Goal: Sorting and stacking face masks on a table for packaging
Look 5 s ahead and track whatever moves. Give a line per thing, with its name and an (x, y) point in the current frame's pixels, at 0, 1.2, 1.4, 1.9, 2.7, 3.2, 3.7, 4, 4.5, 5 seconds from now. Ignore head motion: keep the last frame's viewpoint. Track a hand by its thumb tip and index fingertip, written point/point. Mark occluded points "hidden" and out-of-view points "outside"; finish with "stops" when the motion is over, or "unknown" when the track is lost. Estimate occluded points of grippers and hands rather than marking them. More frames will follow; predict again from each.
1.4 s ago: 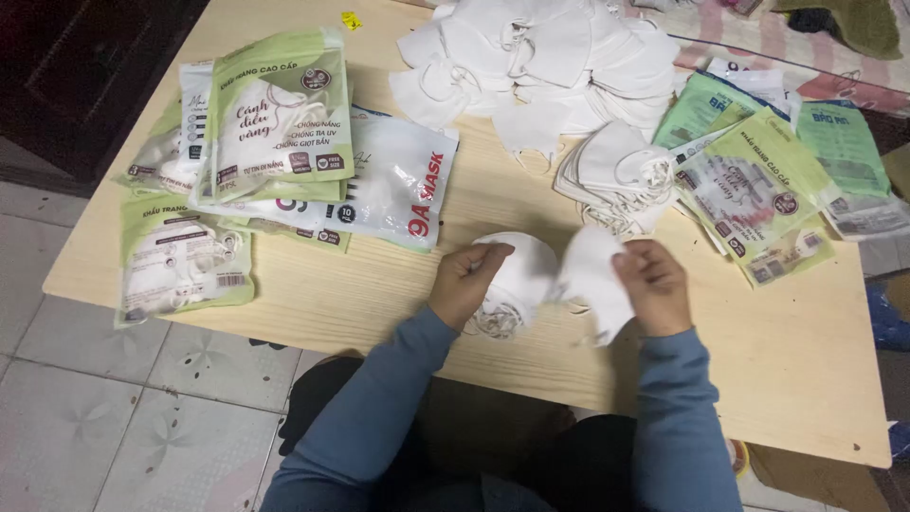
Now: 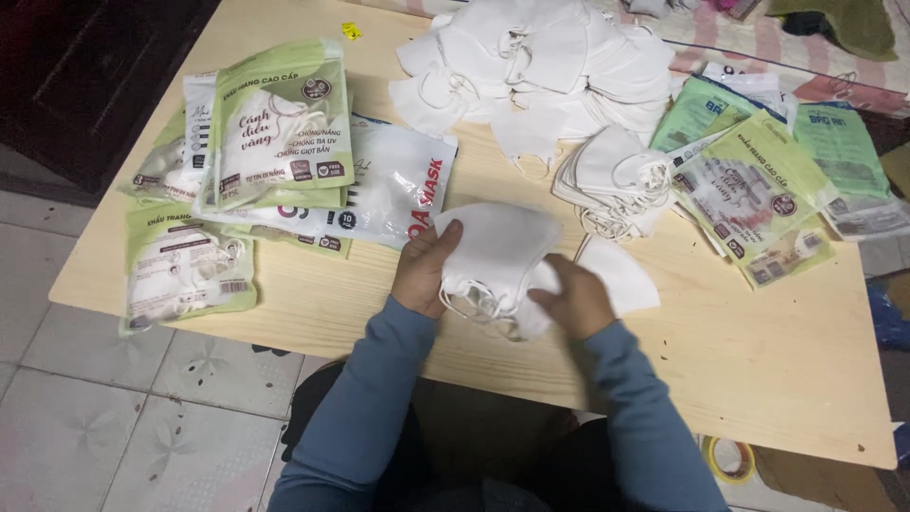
stack of white masks: (495, 263) (519, 292) (519, 291) (511, 286) (522, 300) (523, 299) (525, 298) (525, 298) (515, 290) (510, 290)
small stack of white masks: (535, 306) (608, 278) (621, 280) stops
white face mask: hidden (609, 267) (609, 267) (626, 249) (536, 293) (540, 293) (532, 292) (532, 292) (521, 284) (514, 284)
white face mask: hidden hidden hidden hidden (620, 268) (620, 268) (620, 268) (620, 268) (612, 273) (592, 290)
left hand: (462, 219)/(468, 220) (500, 254)/(511, 258) (501, 253)/(513, 257) (493, 249)/(505, 253) (505, 258)/(516, 276) (505, 258)/(518, 268) (503, 257)/(515, 267) (506, 256)/(517, 266) (496, 251)/(508, 253) (498, 251)/(509, 255)
right hand: (528, 289)/(539, 254) (627, 278)/(642, 249) (626, 278)/(641, 256) (654, 248)/(667, 248) (552, 285)/(559, 283) (586, 267)/(585, 267) (613, 275)/(643, 245) (613, 276)/(644, 244) (644, 252)/(651, 250) (613, 261)/(620, 251)

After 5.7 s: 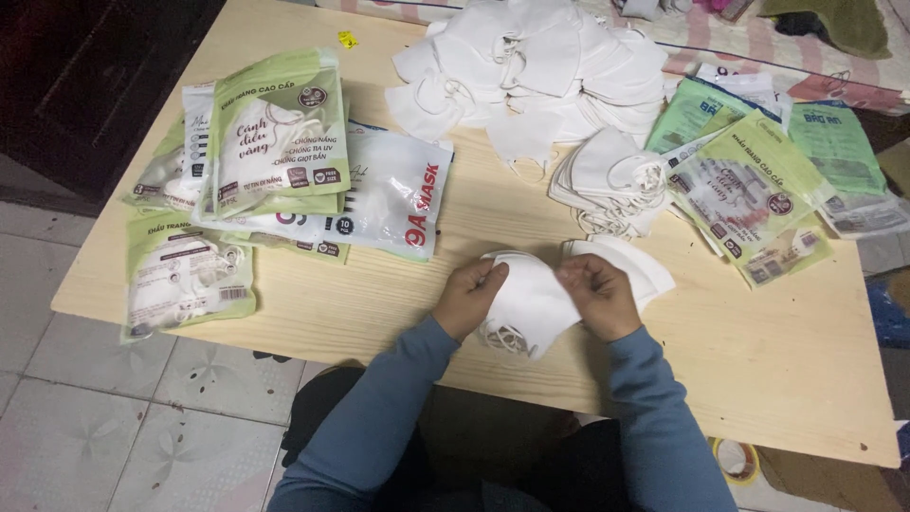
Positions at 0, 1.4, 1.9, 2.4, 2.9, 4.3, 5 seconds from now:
white face mask: (532, 302) (515, 290) hidden hidden hidden hidden hidden
white face mask: (628, 269) (598, 273) (531, 305) (531, 305) (529, 297) (518, 285) hidden
white face mask: hidden hidden (617, 272) (617, 272) (617, 272) (596, 282) (542, 300)
right hand: (559, 273)/(560, 271) (630, 254)/(634, 250) (545, 285)/(551, 281) (551, 279)/(553, 277) (599, 279)/(631, 248) (614, 259)/(623, 253) (584, 270)/(587, 264)

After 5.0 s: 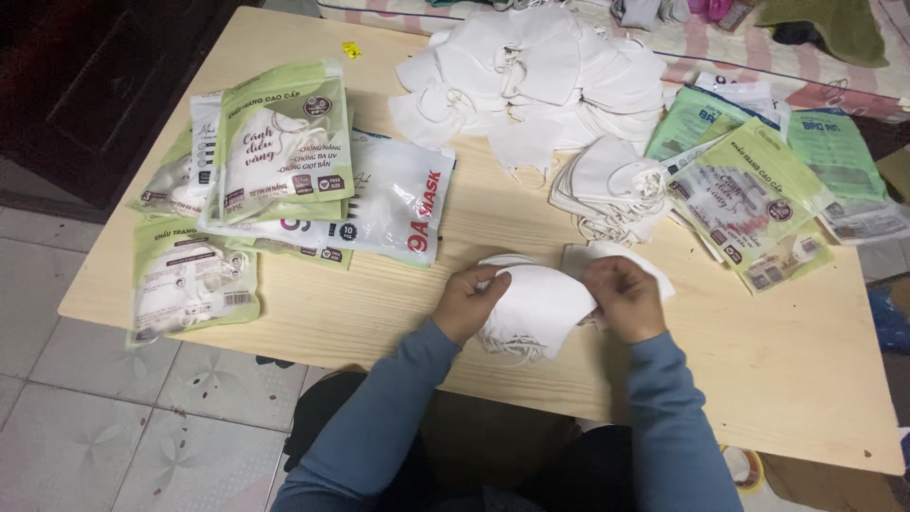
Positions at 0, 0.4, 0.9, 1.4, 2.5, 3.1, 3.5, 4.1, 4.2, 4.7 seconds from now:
stack of white masks: (525, 309) (527, 310) (516, 303) (517, 302) (521, 312) (511, 292) (511, 297) (510, 299) (509, 298) (517, 305)
white face mask: (540, 304) (538, 306) (523, 300) (521, 298) hidden hidden hidden hidden hidden hidden
white face mask: (626, 270) (626, 270) (626, 270) (590, 276) (531, 308) (517, 286) (513, 292) (510, 294) (510, 294) hidden
white face mask: hidden hidden hidden hidden (604, 277) (604, 277) (604, 277) (603, 267) (602, 270) (531, 297)
left hand: (508, 272)/(513, 271) (510, 276)/(514, 273) (505, 274)/(507, 264) (501, 271)/(508, 265) (509, 276)/(522, 276) (475, 248)/(487, 241) (485, 258)/(495, 248) (481, 255)/(490, 246) (481, 255)/(490, 246) (488, 261)/(500, 253)
right hand: (584, 276)/(587, 270) (595, 289)/(620, 254) (597, 290)/(623, 261) (616, 270)/(626, 264) (543, 295)/(553, 292) (615, 275)/(627, 259) (605, 288)/(629, 260) (639, 257)/(647, 253) (637, 256)/(644, 251) (554, 280)/(559, 279)

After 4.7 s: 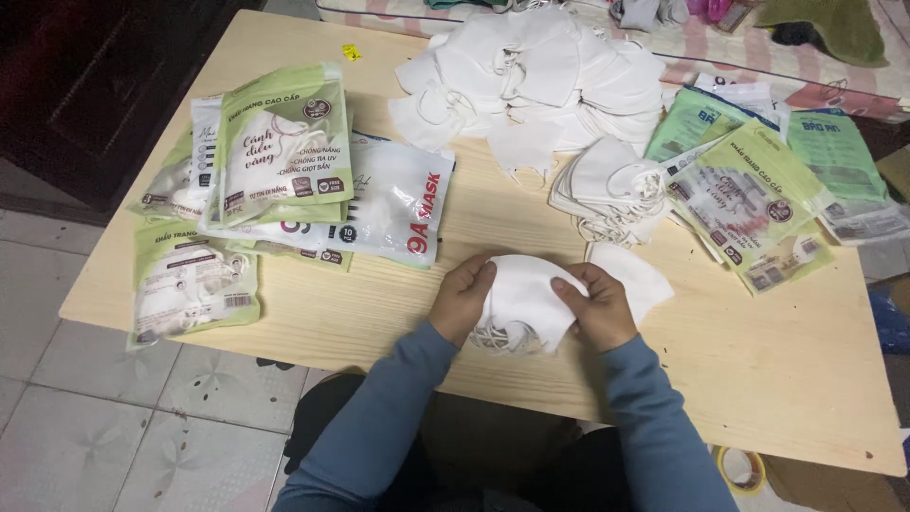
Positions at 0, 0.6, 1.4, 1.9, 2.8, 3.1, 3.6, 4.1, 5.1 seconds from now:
white face mask: (530, 299) (531, 297) (511, 299) (511, 299) (512, 301) (513, 302) (519, 299) (523, 300) hidden
white face mask: (631, 277) (631, 277) (631, 277) (608, 279) (607, 279) (607, 282) (607, 282) (605, 284) (521, 306)
right hand: (554, 281)/(559, 280) (600, 266)/(611, 261) (599, 283)/(646, 247) (631, 271)/(646, 262) (632, 275)/(635, 262) (635, 276)/(638, 260) (634, 283)/(642, 265) (621, 286)/(633, 269) (550, 302)/(555, 294)

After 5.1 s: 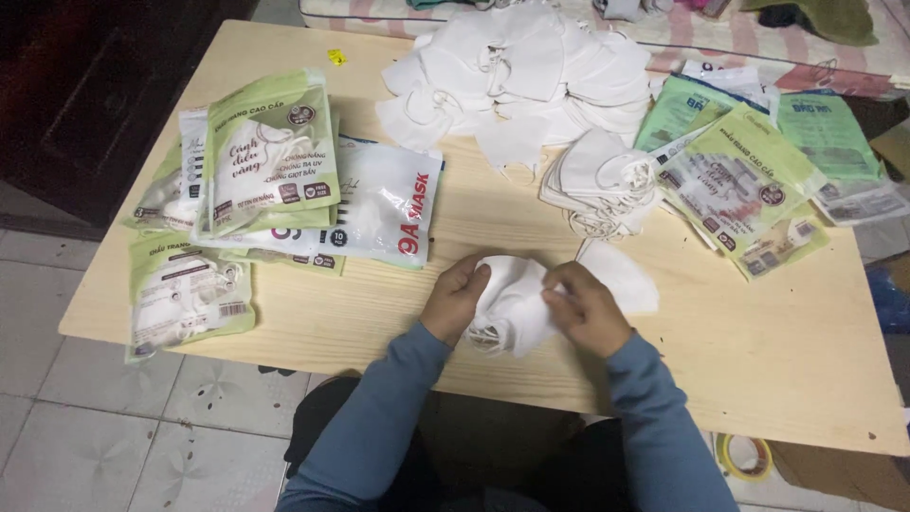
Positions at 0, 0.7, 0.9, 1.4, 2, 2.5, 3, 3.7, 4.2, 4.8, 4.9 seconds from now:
stack of white masks: (505, 306) (509, 312) (519, 296) (511, 294) (505, 294) (503, 306) (508, 300) (499, 300) (504, 299) (474, 271) (481, 273)
white face mask: (620, 274) (620, 274) (620, 274) (620, 274) (597, 276) (515, 303) (517, 294) (502, 292) hidden hidden hidden
white face mask: hidden hidden hidden hidden hidden (616, 276) (601, 277) (568, 291) (511, 299) hidden hidden
left hand: (485, 261)/(497, 248) (510, 276)/(523, 270) (494, 259)/(501, 247) (479, 266)/(480, 230) (480, 272)/(492, 258) (505, 277)/(506, 271) (481, 267)/(485, 269) (481, 266)/(483, 268) (491, 270)/(487, 264) (433, 243)/(438, 222) (452, 250)/(454, 222)
right hand: (543, 296)/(547, 288) (534, 295)/(534, 287) (593, 264)/(591, 255) (617, 284)/(636, 256) (627, 272)/(621, 265) (528, 297)/(528, 286) (612, 283)/(638, 256) (574, 286)/(578, 255) (526, 291)/(532, 261) (499, 298)/(516, 259) (509, 297)/(517, 263)

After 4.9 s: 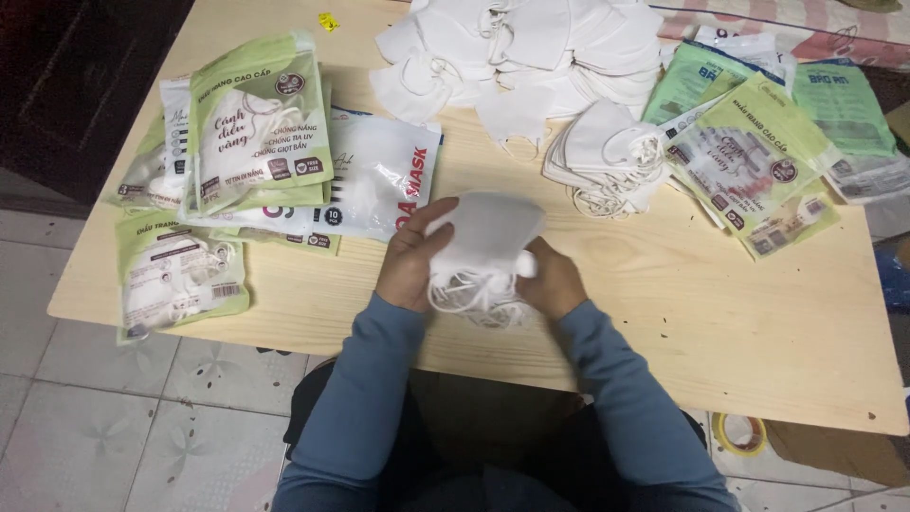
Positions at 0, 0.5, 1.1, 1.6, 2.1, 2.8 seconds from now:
stack of white masks: (481, 252) (497, 265) (506, 275) (512, 280) (507, 276) (512, 290)
small stack of white masks: (520, 270) (597, 255) stops
white face mask: hidden (603, 246) (530, 281) (521, 278) (514, 275) hidden
white face mask: hidden hidden (605, 244) (605, 244) (592, 245) (520, 291)
left hand: (451, 227)/(452, 198) (484, 253)/(494, 236) (503, 249)/(501, 242) (490, 247)/(499, 242) (488, 245)/(494, 239) (505, 252)/(513, 248)
right hand: (509, 276)/(518, 241) (621, 256)/(641, 223) (558, 257)/(563, 250) (599, 249)/(621, 218) (607, 242)/(623, 230) (527, 281)/(532, 264)

